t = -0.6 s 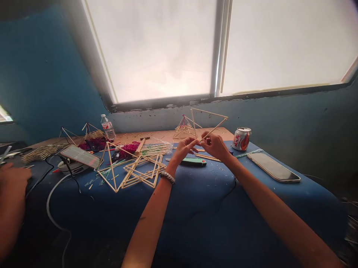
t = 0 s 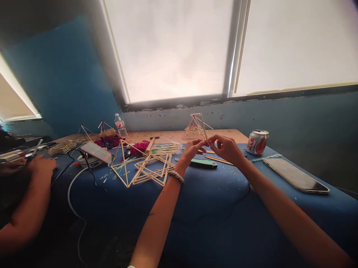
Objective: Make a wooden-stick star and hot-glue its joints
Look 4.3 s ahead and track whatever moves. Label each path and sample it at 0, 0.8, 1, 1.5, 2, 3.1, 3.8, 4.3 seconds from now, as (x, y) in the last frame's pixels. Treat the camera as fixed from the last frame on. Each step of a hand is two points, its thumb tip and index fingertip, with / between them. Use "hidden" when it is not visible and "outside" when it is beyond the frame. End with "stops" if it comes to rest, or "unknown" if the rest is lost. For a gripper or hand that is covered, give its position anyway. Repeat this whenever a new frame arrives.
wooden stick triangle: (200, 132) (200, 136) (191, 135) (191, 134) (197, 134) (211, 126) (214, 131) (219, 128)
right hand: (211, 143)/(209, 143) (211, 147)/(212, 146) (212, 144)/(212, 143) (209, 144)/(209, 145) (211, 147)/(211, 147) (223, 129)/(217, 133) (235, 127)/(236, 127) (239, 125)/(234, 125)

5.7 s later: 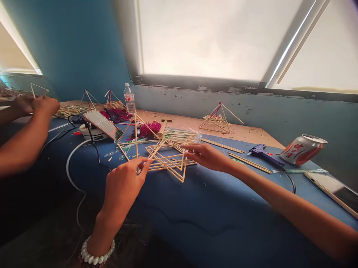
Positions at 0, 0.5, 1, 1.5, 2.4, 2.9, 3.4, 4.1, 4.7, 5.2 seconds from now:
wooden stick triangle: (166, 153) (165, 153) (166, 156) (167, 157) (168, 156) (181, 163) (181, 163) (185, 161) (188, 157) (190, 158)
green and black utility knife: (238, 162) (238, 162) (238, 162) (238, 162) (238, 162) (238, 162) (238, 162) (224, 150) (226, 153) (226, 153)
left hand: (150, 162)/(148, 164) (149, 165)/(150, 162) (150, 164)/(151, 164) (144, 163)/(145, 162) (152, 175)/(147, 164) (160, 189)/(157, 176) unknown
right hand: (185, 154)/(179, 148) (188, 155)/(184, 153) (189, 157)/(185, 156) (196, 147)/(190, 147) (197, 162)/(194, 160) (223, 167)/(214, 164) (260, 152)/(254, 154) (230, 157)/(232, 157) (266, 153)/(267, 154) (265, 154)/(276, 161)

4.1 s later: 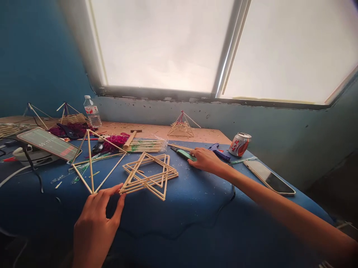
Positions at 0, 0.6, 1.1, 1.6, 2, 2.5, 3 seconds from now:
blue hot glue gun: (219, 153) (215, 150) (215, 151) (213, 148) (208, 157) (216, 175) (208, 160)
left hand: (124, 194)/(121, 188) (127, 185)/(126, 177) (123, 188)/(129, 182) (145, 170)/(148, 167) (147, 172)/(149, 171) (149, 172)/(152, 171) (148, 175)/(152, 172)
right hand: (189, 160)/(192, 159) (217, 152)/(219, 152) (215, 153)/(222, 158) (209, 159)/(210, 160) (199, 171)/(204, 174) (207, 188)/(204, 178) (199, 171)/(204, 176)

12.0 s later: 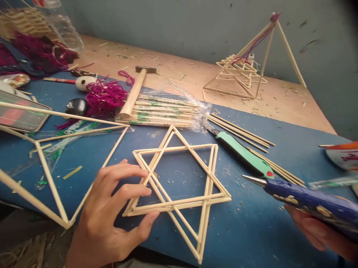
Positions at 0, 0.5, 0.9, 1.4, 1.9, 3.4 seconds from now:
wooden stick triangle: (175, 179) (179, 181) (182, 183) stops
blue hot glue gun: hidden (349, 239) outside outside outside (297, 267)
left hand: (146, 202)/(150, 196) (162, 204)/(172, 210) (180, 202)/(185, 203) (182, 198)/(181, 202) (181, 196)/(182, 200) (180, 197)/(184, 203)

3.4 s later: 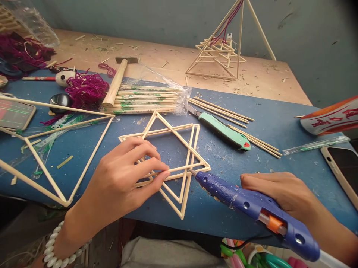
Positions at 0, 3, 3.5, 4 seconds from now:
wooden stick triangle: (163, 155) (157, 157) stops
blue hot glue gun: (257, 208) (216, 224) stops
left hand: (162, 169)/(166, 173) (136, 176)/(139, 180) stops
right hand: (240, 193)/(273, 210) (204, 210)/(235, 224) (208, 216)/(232, 224) (215, 208)/(230, 218)

